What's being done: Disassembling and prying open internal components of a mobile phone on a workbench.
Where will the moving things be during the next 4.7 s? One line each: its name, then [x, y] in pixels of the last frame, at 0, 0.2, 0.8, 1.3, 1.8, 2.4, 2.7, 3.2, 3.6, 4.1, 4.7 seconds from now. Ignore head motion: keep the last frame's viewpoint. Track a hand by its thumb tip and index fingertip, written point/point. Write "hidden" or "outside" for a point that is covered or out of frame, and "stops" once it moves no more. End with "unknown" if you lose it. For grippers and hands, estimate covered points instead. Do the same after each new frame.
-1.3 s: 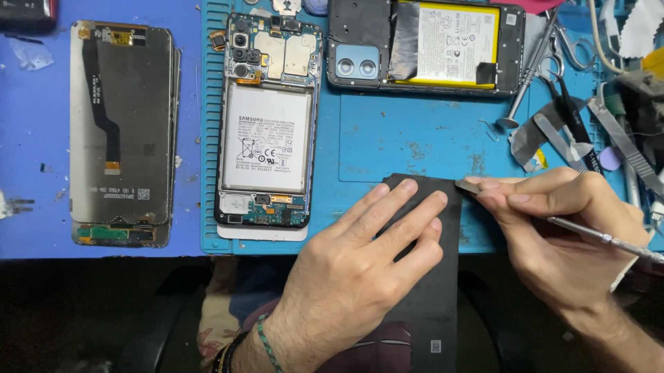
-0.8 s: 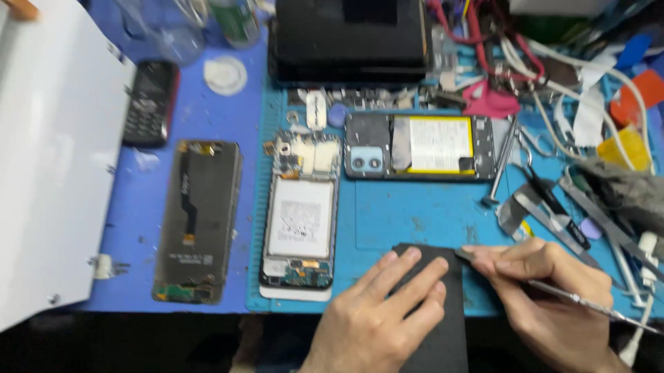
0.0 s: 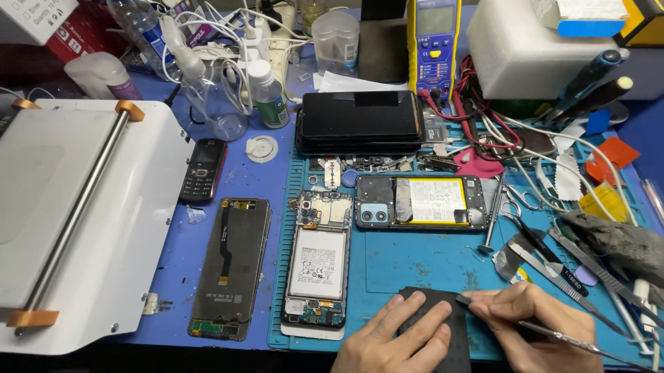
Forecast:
metal scalpel knife: [551, 333] [553, 331] [547, 333] [546, 334] [554, 335] [551, 340] [548, 335] [536, 325] [530, 325] [526, 325] [524, 326]
right hand: [475, 313]/[500, 331] [476, 313]/[498, 329] [470, 310]/[496, 326] [470, 312]/[492, 325] [474, 314]/[497, 328] [471, 318]/[492, 330] [468, 313]/[492, 327] [469, 309]/[498, 320] [471, 312]/[502, 321] [469, 312]/[498, 317] [468, 314]/[495, 319]

